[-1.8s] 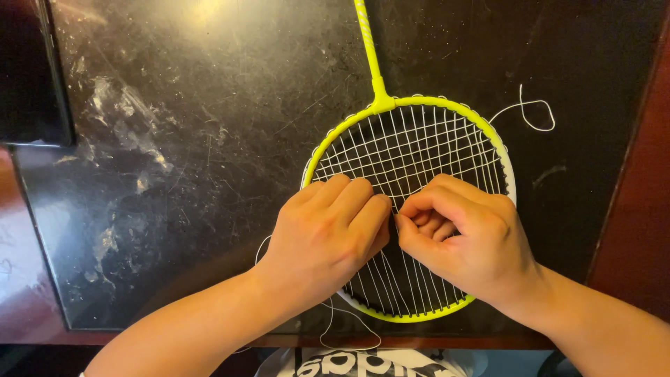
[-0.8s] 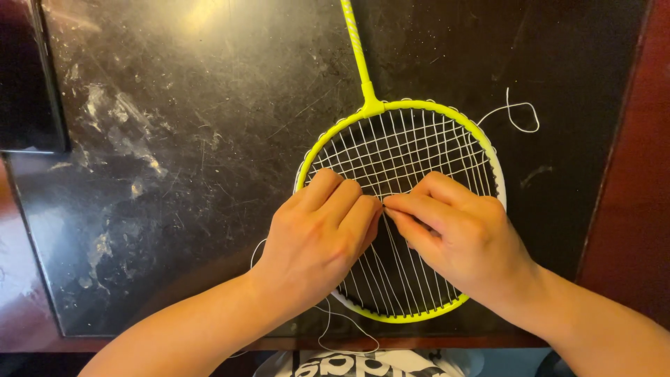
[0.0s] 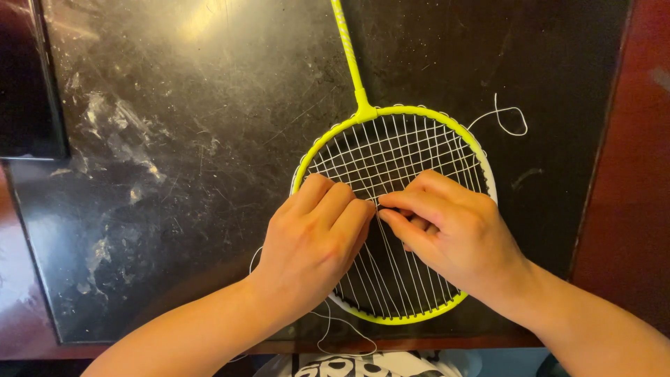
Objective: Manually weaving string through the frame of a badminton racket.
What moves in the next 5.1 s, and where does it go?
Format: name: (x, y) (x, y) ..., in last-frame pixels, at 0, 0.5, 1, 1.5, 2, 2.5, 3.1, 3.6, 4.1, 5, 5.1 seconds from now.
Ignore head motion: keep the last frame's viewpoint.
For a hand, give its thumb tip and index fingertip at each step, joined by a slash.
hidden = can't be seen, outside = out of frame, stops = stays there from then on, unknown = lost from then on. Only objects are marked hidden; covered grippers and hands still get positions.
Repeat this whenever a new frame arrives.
neon yellow badminton racket: (388, 173) (387, 171) (380, 168) (382, 152) (369, 163) (367, 169) (381, 142) (401, 134) (400, 113) (401, 117) (399, 118)
white racket string: (377, 206) (362, 206) (376, 207) (383, 185) (372, 200) (368, 202) (378, 173) (397, 164) (399, 149) (403, 183) (408, 180)
left hand: (363, 221)/(361, 217) (356, 194)/(335, 142) (360, 187)/(345, 138) (349, 184)/(341, 115) (339, 194)/(335, 123) (335, 203)/(327, 129) (330, 188)/(319, 103) (342, 173)/(339, 78) (363, 164)/(395, 10) (389, 219)/(367, 219) (385, 219)/(362, 214)
right hand: (389, 222)/(387, 201) (397, 215)/(400, 207) (417, 206)/(414, 199) (427, 201)/(433, 191) (409, 201)/(420, 193) (416, 190)/(423, 181) (433, 172)/(447, 168) (455, 169)/(465, 163) (450, 152)/(464, 149) (429, 191)/(447, 190) (437, 184)/(457, 186)

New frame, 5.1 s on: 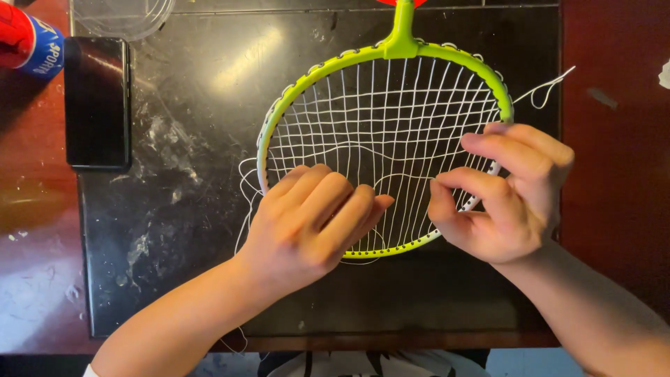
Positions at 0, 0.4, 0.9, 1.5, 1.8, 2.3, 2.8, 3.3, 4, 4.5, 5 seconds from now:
neon yellow badminton racket: (387, 120) (375, 123) (376, 121) (376, 121) (377, 124) (381, 128) (388, 129) (380, 130) (383, 131) (378, 137) (374, 135)
white racket string: (403, 176) (397, 176) (396, 178) (395, 186) (399, 192) (405, 202) (407, 210) (401, 212) (412, 218) (381, 203) (363, 195)
left hand: (384, 203)/(363, 196) (349, 203)/(349, 177) (349, 188)/(339, 176) (351, 195)/(344, 177) (342, 191)/(334, 170) (343, 194)/(329, 183) (349, 200)/(342, 179) (360, 233)/(364, 236) (347, 227)/(364, 195) (349, 235)/(364, 209) (353, 225)/(349, 195)
right hand: (429, 178)/(445, 176) (439, 175)/(454, 176) (436, 179)/(455, 175) (438, 181)/(456, 175) (443, 184)/(463, 177) (451, 203)/(471, 193) (451, 210)/(468, 201) (439, 219)/(455, 211) (428, 226)/(445, 221) (401, 221)/(412, 209) (381, 211)/(386, 194)

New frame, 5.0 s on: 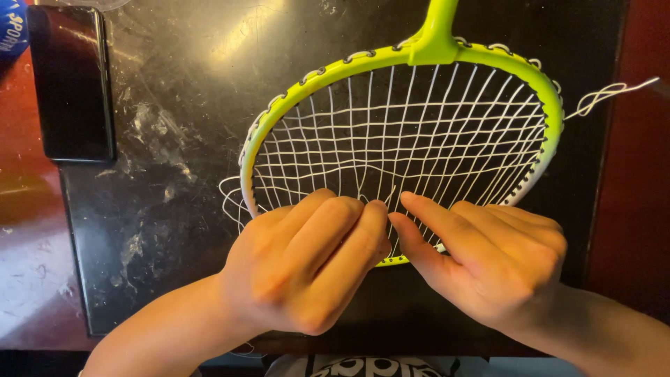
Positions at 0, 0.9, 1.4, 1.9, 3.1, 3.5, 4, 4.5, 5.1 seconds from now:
white racket string: (390, 197) (399, 192) (426, 221) (425, 232) (428, 203) (424, 193) (424, 195) (431, 203) (454, 211)
left hand: (378, 233)/(376, 199) (387, 224)/(392, 191) (391, 235)/(410, 195) (403, 248)/(421, 210) (393, 236)/(419, 185) (405, 209)/(420, 165) (408, 209)/(414, 164) (415, 221)/(401, 200) (420, 220)/(407, 203)
right hand: (407, 213)/(417, 196) (413, 197)/(421, 177) (431, 218)/(452, 210) (427, 229)/(449, 223) (430, 214)/(442, 201) (437, 214)/(449, 207) (439, 204)/(455, 181) (448, 212)/(466, 210) (481, 240)/(495, 229)

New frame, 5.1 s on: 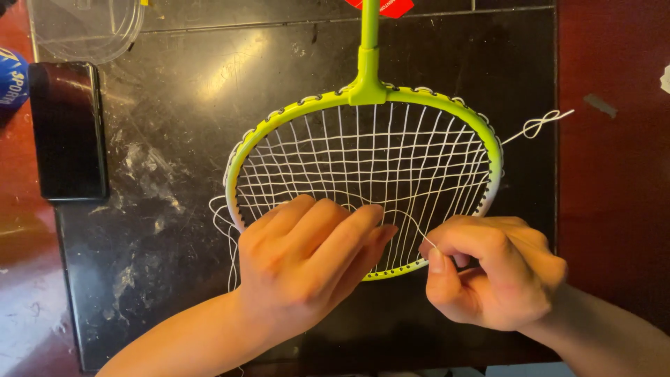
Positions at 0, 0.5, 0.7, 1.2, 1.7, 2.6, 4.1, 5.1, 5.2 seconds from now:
neon yellow badminton racket: (364, 154) (363, 156) (365, 156) (359, 156) (357, 155) (352, 156) (348, 157) (343, 155) (342, 154)
white racket string: (410, 220) (416, 242) (409, 237) (417, 230) (408, 222) (407, 206) (409, 205) (418, 230) (418, 231)
left hand: (382, 230)/(366, 215) (403, 253)/(409, 221) (394, 249)/(396, 225) (405, 250)/(412, 218) (404, 245)/(395, 209) (397, 225)/(396, 200) (381, 237)/(399, 197) (401, 236)/(415, 197) (400, 242)/(421, 209)
right hand: (435, 243)/(444, 232) (421, 245)/(430, 234) (413, 236)/(425, 224) (409, 236)/(421, 211) (412, 228)/(424, 223) (419, 209)/(426, 191) (410, 229)/(415, 212) (428, 232)/(443, 218) (425, 239)/(443, 222)

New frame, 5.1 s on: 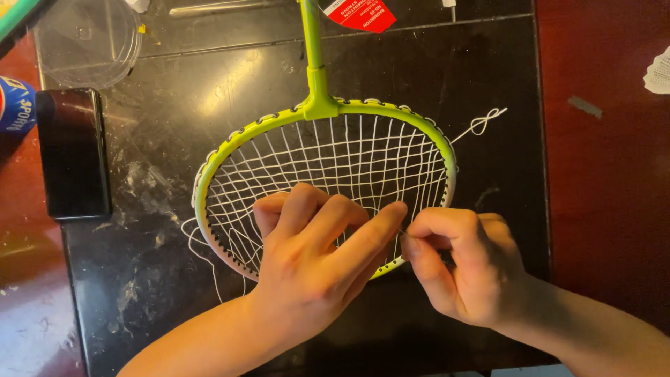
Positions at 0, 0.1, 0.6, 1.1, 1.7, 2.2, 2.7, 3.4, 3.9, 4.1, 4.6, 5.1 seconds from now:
neon yellow badminton racket: (327, 162) (325, 162) (339, 159) (337, 166) (345, 169) (342, 170) (343, 156) (338, 156) (334, 167) stops
white racket string: (402, 232) (401, 233) (394, 238) (382, 271) (381, 260) (394, 258) (383, 254) (406, 244) (402, 218) (404, 215) stops
left hand: (384, 239)/(392, 200) (383, 244)/(398, 211) (384, 241)/(392, 221) (382, 265)/(385, 253) (361, 288)/(360, 286) (380, 269)/(381, 258) (364, 269)/(374, 258) (391, 275)/(395, 260) (395, 243)/(389, 236) (396, 244)/(390, 234) (397, 238)/(387, 231) (398, 245)/(388, 233)
right hand: (412, 234)/(425, 220) (409, 241)/(424, 224) (432, 223)/(459, 226) (421, 210)/(488, 230) (424, 213)/(413, 206) (416, 213)/(414, 210) (420, 202)/(419, 204) (416, 205)/(416, 206) (415, 214)/(415, 212) (417, 216)/(414, 211) (425, 213)/(415, 202) (419, 214)/(418, 204)

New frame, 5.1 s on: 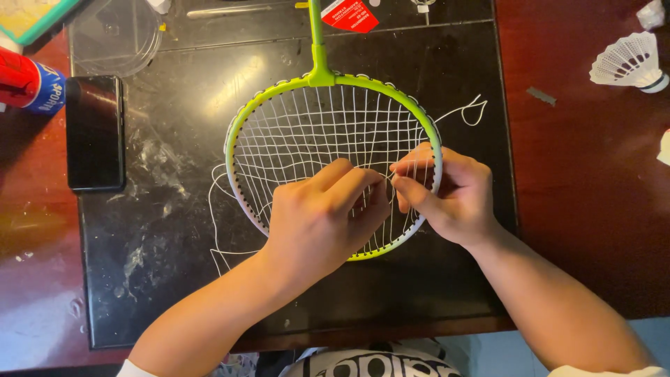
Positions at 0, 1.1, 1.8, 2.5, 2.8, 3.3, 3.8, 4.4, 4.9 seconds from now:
white racket string: (389, 177) (389, 177) (390, 173) (392, 176) (393, 175) (391, 171) (388, 170) (368, 179) (402, 190)
left hand: (382, 200)/(373, 187) (384, 197)/(372, 192) (383, 195)/(377, 177) (380, 195)/(371, 182) (382, 195)/(373, 180) (379, 192)/(374, 171) (380, 195)/(375, 171) (264, 95)/(239, 75) (262, 99)/(270, 116)
right hand: (401, 181)/(399, 173) (400, 183)/(398, 180) (401, 187)/(399, 175) (410, 178)/(443, 157) (404, 178)/(412, 166) (404, 174)/(409, 160) (402, 172)/(401, 157) (413, 184)/(418, 175) (545, 196)/(548, 191)

